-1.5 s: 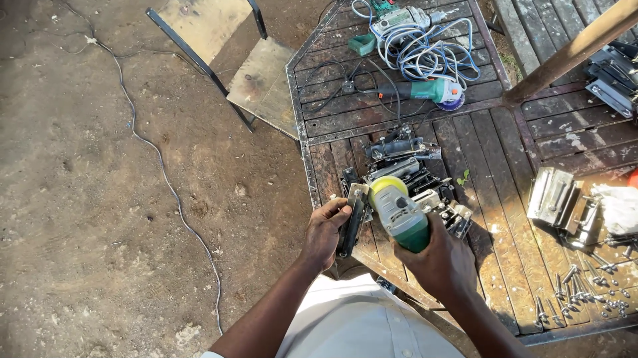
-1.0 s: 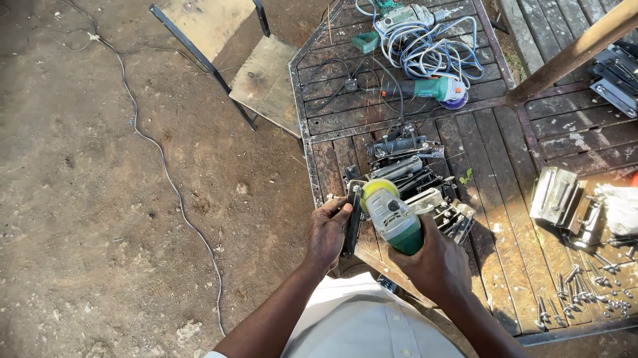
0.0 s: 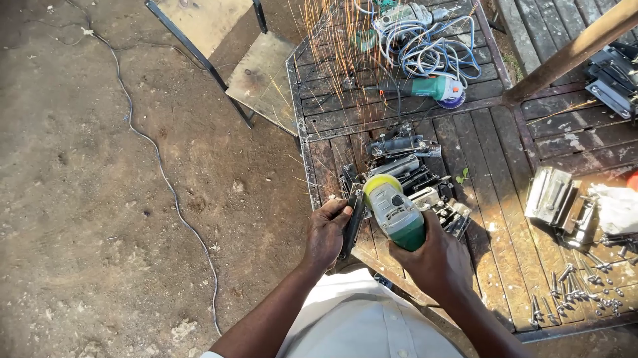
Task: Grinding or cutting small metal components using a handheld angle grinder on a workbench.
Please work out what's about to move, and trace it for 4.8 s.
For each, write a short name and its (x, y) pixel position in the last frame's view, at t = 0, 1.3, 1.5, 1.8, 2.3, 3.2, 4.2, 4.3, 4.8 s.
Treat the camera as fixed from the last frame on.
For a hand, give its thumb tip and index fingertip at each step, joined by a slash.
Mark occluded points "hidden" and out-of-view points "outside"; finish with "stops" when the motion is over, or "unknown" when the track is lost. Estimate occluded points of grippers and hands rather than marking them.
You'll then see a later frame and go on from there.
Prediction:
green and grey angle grinder with yellow disc: (396, 214) (396, 210) (395, 210) (401, 208) (396, 211) (394, 218) (398, 225) (397, 226) (394, 255)
rectangular steel latch part: (352, 222) (349, 230) (348, 227) (347, 221) (349, 227) (342, 229) (356, 216) (355, 213) (346, 186)
left hand: (350, 209)/(357, 205) (355, 219)/(362, 215) (353, 219)/(359, 215) (347, 217)/(353, 214) (349, 221)/(355, 217) (343, 214)/(352, 217) (349, 209)/(355, 196) (348, 205)/(354, 194) (333, 182)/(334, 170)
right hand: (390, 248)/(415, 225) (391, 242)/(416, 215) (388, 240)/(415, 216) (392, 238)/(422, 216) (389, 241)/(418, 217) (389, 251)/(414, 225) (387, 258)/(397, 229) (386, 261)/(395, 234) (387, 290)/(393, 256)

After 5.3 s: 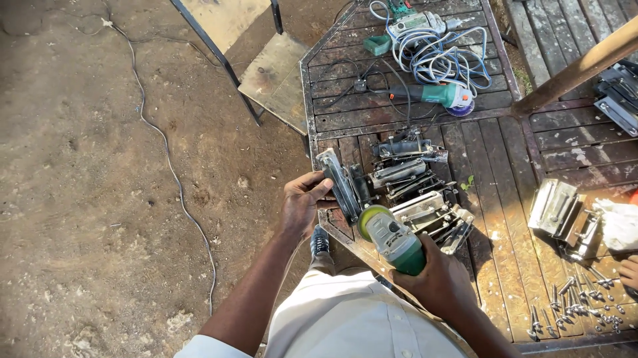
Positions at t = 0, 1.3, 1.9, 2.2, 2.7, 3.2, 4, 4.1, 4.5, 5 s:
green and grey angle grinder with yellow disc: (396, 243) (387, 252) (391, 250) (405, 240) (396, 239) (392, 242) (395, 251) (394, 252) (404, 241) (407, 252)
rectangular steel latch part: (340, 186) (337, 195) (335, 192) (336, 199) (350, 211) (346, 211) (341, 191) (342, 191) (340, 191) (328, 186)
left hand: (330, 184)/(333, 175) (324, 196)/(319, 198) (320, 194)/(316, 193) (324, 193)/(318, 196) (337, 194)/(336, 200) (334, 196)/(331, 202) (322, 183)/(322, 189) (323, 182)/(323, 189) (322, 182)/(323, 188) (304, 180)/(317, 178)
right hand: (392, 275)/(414, 241) (383, 285)/(398, 258) (389, 283)/(402, 255) (398, 273)/(418, 251) (391, 271)/(407, 245) (390, 274)/(407, 247) (397, 287)/(409, 256) (396, 286)/(409, 259) (402, 276)/(415, 248) (400, 285)/(413, 260)

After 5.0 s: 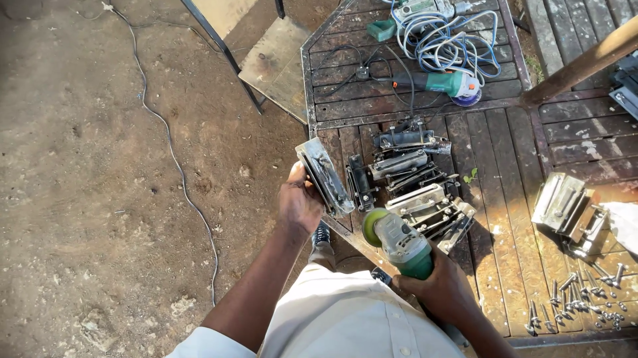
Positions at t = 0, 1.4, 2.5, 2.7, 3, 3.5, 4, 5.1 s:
green and grey angle grinder with yellow disc: (404, 247) (401, 244) (390, 239) (398, 232) (394, 239) (384, 250) (408, 214) (401, 248)
rectangular steel latch part: (325, 178) (346, 205) (349, 205) (351, 210) (348, 206) (354, 201) (352, 218) (356, 204)
left hand: (301, 171)/(313, 170) (334, 189)/(339, 185) (339, 188)/(347, 176) (341, 192)/(350, 182) (340, 191)/(345, 186) (341, 191)/(349, 187) (342, 199)/(350, 193) (340, 186)/(352, 182)
right hand: (395, 279)/(410, 254) (390, 282)/(403, 251) (382, 278)/(395, 237) (387, 270)/(403, 238) (386, 278)/(400, 241) (384, 286)/(395, 238) (401, 251)/(425, 224) (399, 286)/(419, 250)

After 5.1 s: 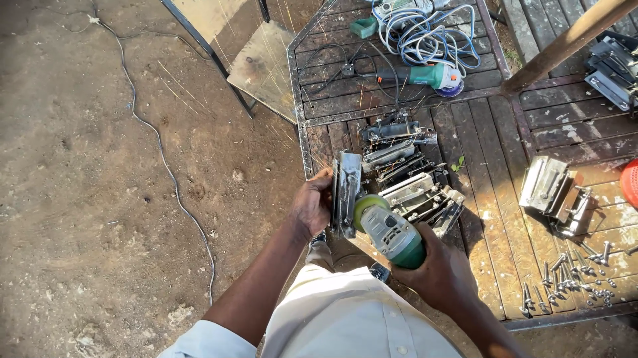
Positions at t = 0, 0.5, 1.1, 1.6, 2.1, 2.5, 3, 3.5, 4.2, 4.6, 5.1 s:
green and grey angle grinder with yellow disc: (392, 234) (395, 240) (416, 249) (429, 269) (476, 296) (491, 322) (497, 300) (492, 286) (487, 281) (448, 248) (377, 209)
rectangular steel latch part: (346, 194) (349, 174) (349, 180) (367, 184) (453, 199) (564, 193) (560, 199) stops
rectangular steel latch part: (407, 190) (407, 190) (407, 190) (407, 190) (407, 190) (407, 190) (407, 190) (407, 190) (409, 197) (358, 200) (328, 197)
left hand: (330, 178)/(341, 173) (333, 167)/(333, 150) (339, 170)/(345, 162) (351, 177)/(372, 172) (477, 185)/(478, 170) (591, 184)/(578, 170) (450, 183)/(449, 194) (408, 204)/(406, 203) (403, 195)/(413, 187) (345, 186)/(365, 192) (319, 200)/(321, 206)
right hand: (391, 270)/(410, 235) (389, 277)/(403, 241) (405, 287)/(407, 247) (421, 302)/(418, 275) (458, 321)/(463, 300) (472, 340)/(481, 325) (479, 322)/(484, 308) (475, 307)/(479, 292) (466, 305)/(470, 295) (422, 281)/(437, 266) (360, 242)/(396, 218)

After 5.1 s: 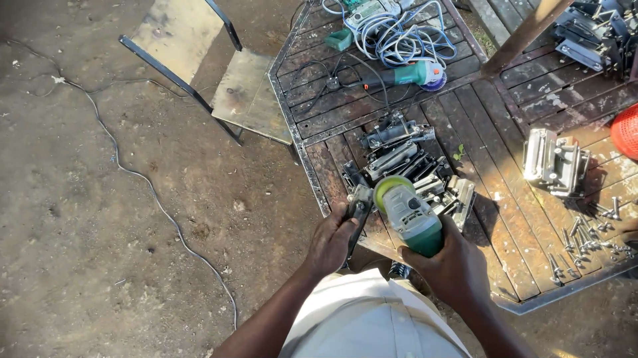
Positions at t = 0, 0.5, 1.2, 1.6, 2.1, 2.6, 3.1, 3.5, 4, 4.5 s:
green and grey angle grinder with yellow disc: (410, 217) (411, 218) (441, 208) (440, 210) (433, 213) (434, 208) (441, 201) (429, 216) (439, 213) (429, 224)
rectangular steel latch part: (357, 215) (364, 214) (396, 224) (398, 225) (397, 228) (392, 221) (387, 212) (387, 203) (381, 201) (383, 199)
left hand: (350, 220)/(353, 225) (362, 221)/(361, 228) (399, 225)/(403, 222) (408, 237)/(406, 224) (407, 244)/(394, 235) (400, 235)/(399, 228) (396, 220)/(395, 219) (367, 179)/(398, 201) (347, 181)/(381, 182) (344, 182)/(387, 189)
right hand: (402, 253)/(430, 222) (406, 255)/(429, 226) (437, 244)/(460, 217) (439, 246)/(460, 217) (436, 249)/(453, 215) (435, 245)/(456, 215) (437, 236)/(459, 217) (428, 251)/(443, 218) (435, 250)/(453, 215) (426, 264)/(427, 229)

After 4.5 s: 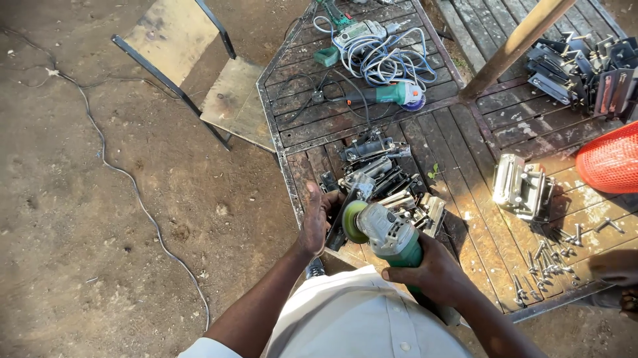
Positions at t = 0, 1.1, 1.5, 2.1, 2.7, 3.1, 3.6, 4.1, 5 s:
green and grey angle grinder with yellow disc: (391, 237) (341, 240) (340, 247) (356, 275) (363, 287) (358, 274) (356, 260) (353, 254) (342, 240)
rectangular steel latch part: (349, 209) (293, 243) (289, 252) (278, 253) (290, 262) (286, 252) (276, 240) (269, 229) (288, 247)
left hand: (310, 190)/(354, 200) (244, 233)/(293, 237) (238, 255)/(287, 248) (268, 245)/(270, 238) (287, 257)/(290, 263) (283, 245)/(285, 258) (269, 239)/(272, 227) (242, 229)/(256, 221) (258, 236)/(273, 234)
right hand: (383, 275)/(390, 241) (347, 281)/(339, 244) (352, 288)/(337, 247) (374, 311)/(361, 262) (382, 324)/(374, 279) (373, 310)/(363, 246) (369, 298)/(366, 243) (359, 298)/(356, 254) (348, 283)/(355, 227)

